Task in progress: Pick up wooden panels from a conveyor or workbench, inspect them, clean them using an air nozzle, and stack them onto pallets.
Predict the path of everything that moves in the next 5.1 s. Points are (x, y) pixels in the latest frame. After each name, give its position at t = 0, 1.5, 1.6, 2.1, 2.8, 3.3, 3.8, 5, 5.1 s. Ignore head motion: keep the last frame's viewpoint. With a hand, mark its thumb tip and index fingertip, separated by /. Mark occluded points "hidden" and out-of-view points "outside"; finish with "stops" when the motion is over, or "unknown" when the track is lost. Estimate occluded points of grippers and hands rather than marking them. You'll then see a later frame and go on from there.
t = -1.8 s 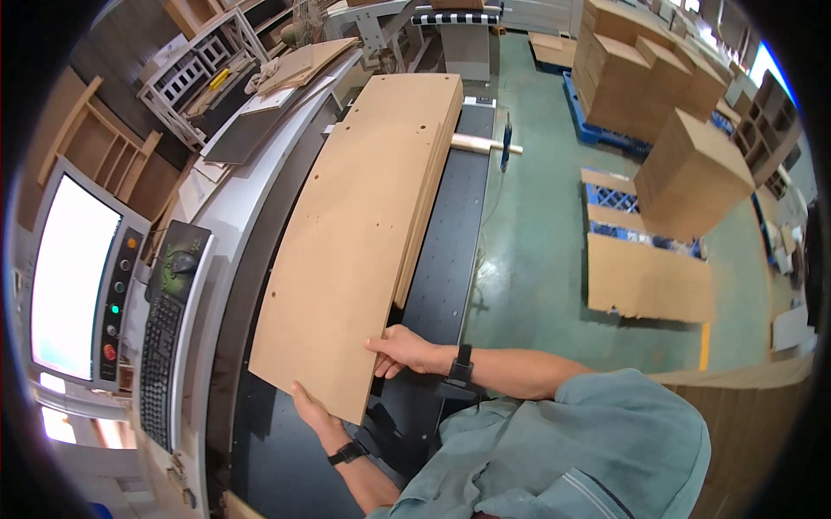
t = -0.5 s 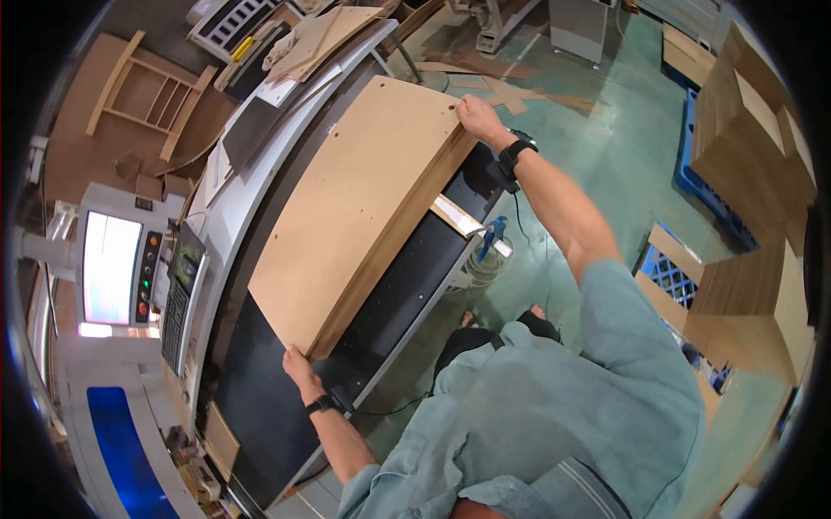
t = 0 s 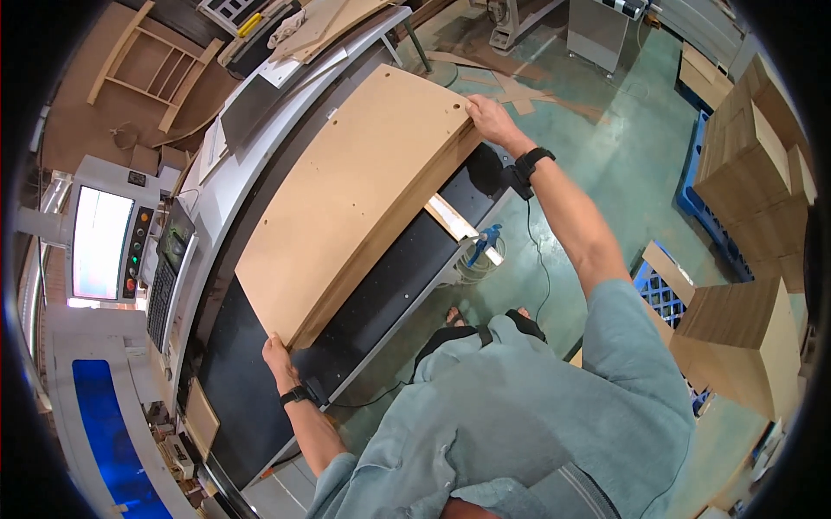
bundle of drilled wooden panels: (353, 195) (377, 211) (377, 211) (377, 211) (377, 211) (377, 211) (377, 211) (404, 237) (405, 239)
blue air nozzle gun: (484, 243) (422, 60) (397, 50) (313, 107) (263, 246) (412, 160) (499, 241) (517, 253) (517, 253)
left hand: (272, 332)/(282, 333) (283, 341)/(284, 336) (282, 340)/(285, 334) (289, 342)/(291, 334) (268, 338)/(283, 328) (261, 305)/(276, 300) (260, 303)/(279, 299) (242, 278)/(262, 277) (241, 277)/(261, 276)
right hand: (468, 104)/(469, 106) (452, 65)/(456, 47) (424, 50)/(431, 35) (341, 99)/(346, 80) (294, 232)/(286, 213) (448, 169)/(434, 146) (518, 239)/(516, 224) (450, 75)/(455, 93) (453, 75)/(456, 94)

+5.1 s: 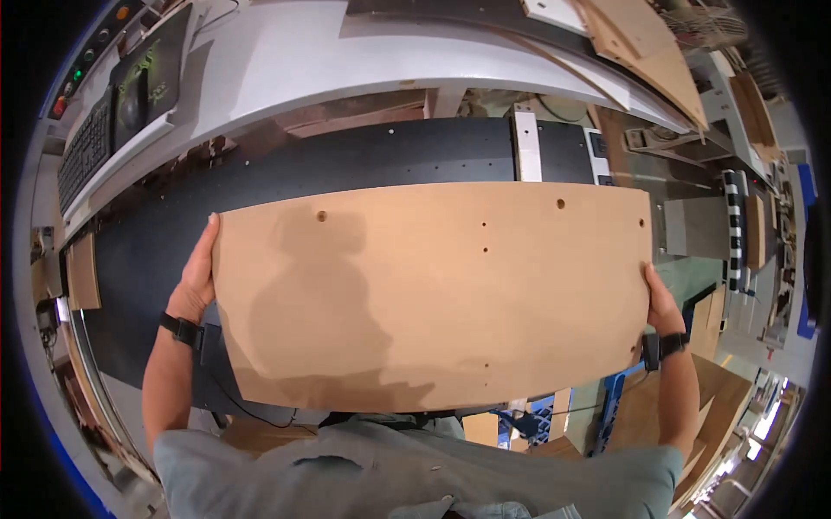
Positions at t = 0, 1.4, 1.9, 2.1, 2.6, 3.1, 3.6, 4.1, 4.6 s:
bundle of drilled wooden panels: (439, 296) (260, 314) (188, 317) (195, 328) (207, 304) (229, 305) (231, 308) (241, 309) (255, 302)
left hand: (215, 217)/(245, 227) (81, 347)/(92, 321) (93, 421)/(76, 378) (105, 433)/(87, 389) (114, 427)/(108, 384) (112, 425)/(110, 381) (111, 424)/(112, 381) (113, 417)/(112, 380) (113, 374)/(118, 338)
right hand: (646, 263)/(623, 262) (531, 376)/(526, 305) (209, 372)/(223, 277) (244, 396)/(241, 296) (392, 405)/(371, 312) (498, 312)/(477, 238) (519, 315)/(490, 232) (411, 264)/(384, 205) (354, 247)/(336, 188)

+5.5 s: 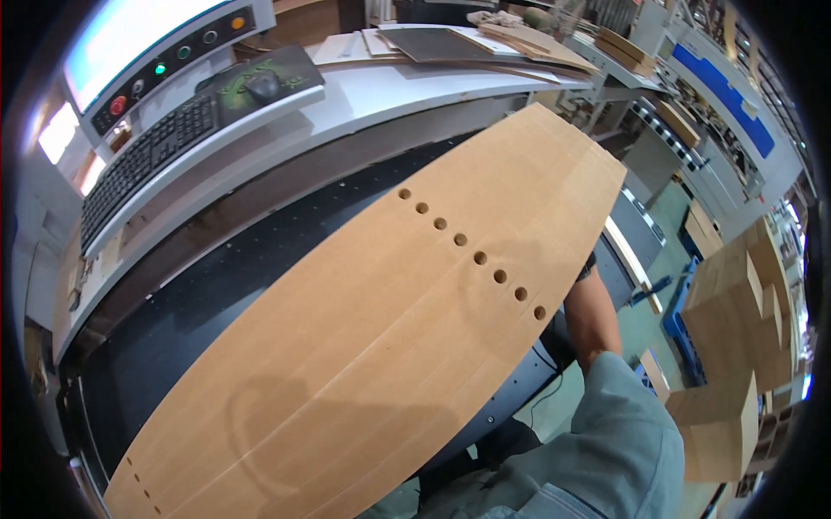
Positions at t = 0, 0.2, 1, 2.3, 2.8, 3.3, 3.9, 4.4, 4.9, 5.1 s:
bundle of drilled wooden panels: (370, 324) (394, 328) (544, 481) (710, 472) (727, 482) (741, 457) (746, 429) (748, 423) (746, 430) (744, 431)
left hand: (236, 419)/(268, 389) (231, 433)/(267, 414) (240, 379)/(261, 395) (753, 349)/(734, 348) (762, 378)/(747, 380) (757, 373)/(743, 377) (747, 363)/(735, 370) (749, 364)/(738, 370) (749, 371)/(737, 378) (747, 371)/(736, 378)
right hand: (592, 230)/(548, 198) (604, 256)/(560, 222) (659, 468)/(637, 458) outside unknown

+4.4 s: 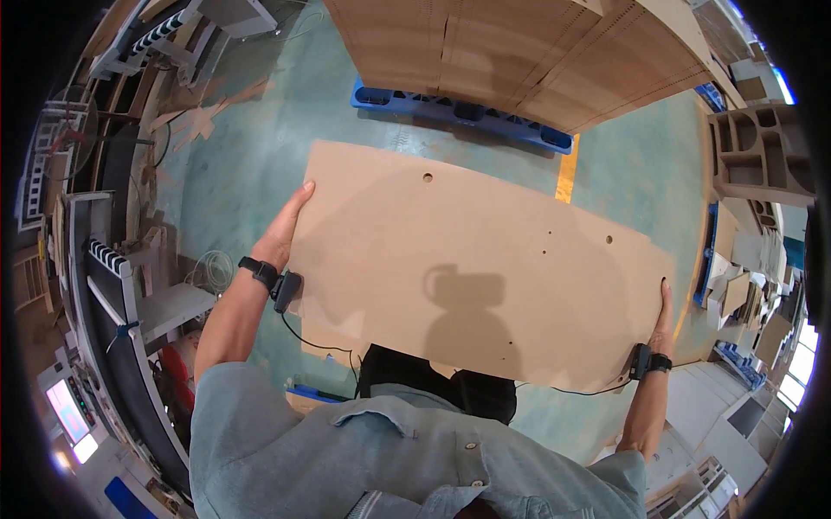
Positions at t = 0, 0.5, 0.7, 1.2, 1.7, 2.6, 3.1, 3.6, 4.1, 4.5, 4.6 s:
bundle of drilled wooden panels: (487, 266) (496, 273) (488, 270) (477, 314) (482, 329) (471, 329) (473, 324) (464, 347) (476, 330) (479, 336) (480, 338)
left hand: (311, 181)/(332, 188) (331, 189)/(350, 198) (331, 188)/(348, 199) (314, 208)/(327, 216) (312, 216)/(319, 225) (308, 209)/(315, 220) (306, 211)/(316, 220) unknown
right hand: (667, 280)/(647, 274) (669, 274)/(649, 270) (663, 273)/(643, 269) (669, 300)/(652, 298) (675, 307)/(657, 305) (677, 309)/(658, 309) (679, 300)/(659, 301) (680, 301)/(662, 302) stops

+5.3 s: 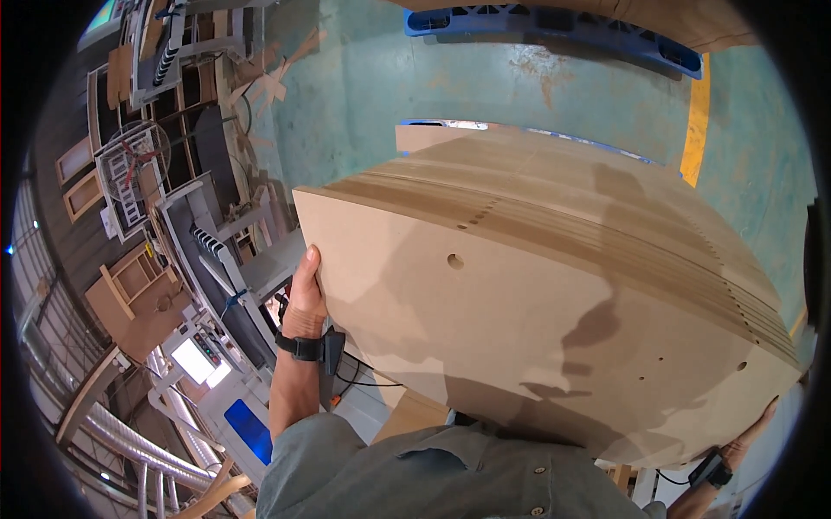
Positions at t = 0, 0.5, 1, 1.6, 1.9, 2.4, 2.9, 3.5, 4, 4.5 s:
bundle of drilled wooden panels: (556, 341) (553, 344) (554, 345) (626, 350) (616, 339) (594, 339) (564, 306) stops
left hand: (308, 248)/(337, 229) (306, 248)/(333, 230) (303, 251)/(331, 234) (285, 233)/(313, 222) (279, 230)/(304, 220) unknown
right hand: (778, 397)/(766, 376) (775, 398)/(763, 378) (774, 406)/(764, 383) (767, 392)/(758, 368) (768, 389)/(759, 358) (770, 387)/(759, 356) unknown

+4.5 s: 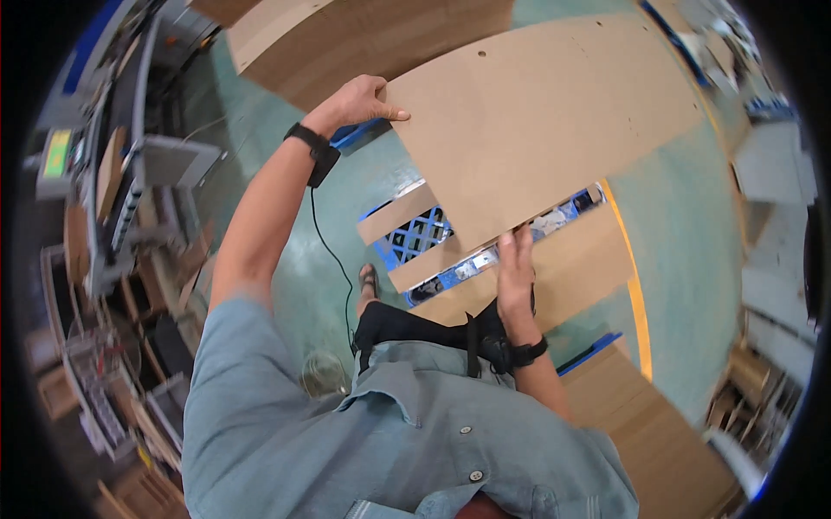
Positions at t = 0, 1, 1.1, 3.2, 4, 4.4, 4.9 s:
left hand: (406, 119)/(379, 106) (393, 96)/(416, 97) (389, 101)/(413, 100) (397, 131)/(408, 111) (396, 118)/(425, 102) (400, 110)/(428, 102) (395, 106)/(426, 102)
right hand: (499, 236)/(512, 218) (529, 223)/(539, 216) (529, 222)/(539, 215) (486, 271)/(499, 267) (512, 267)/(535, 267) (503, 256)/(532, 244) (494, 251)/(521, 233)

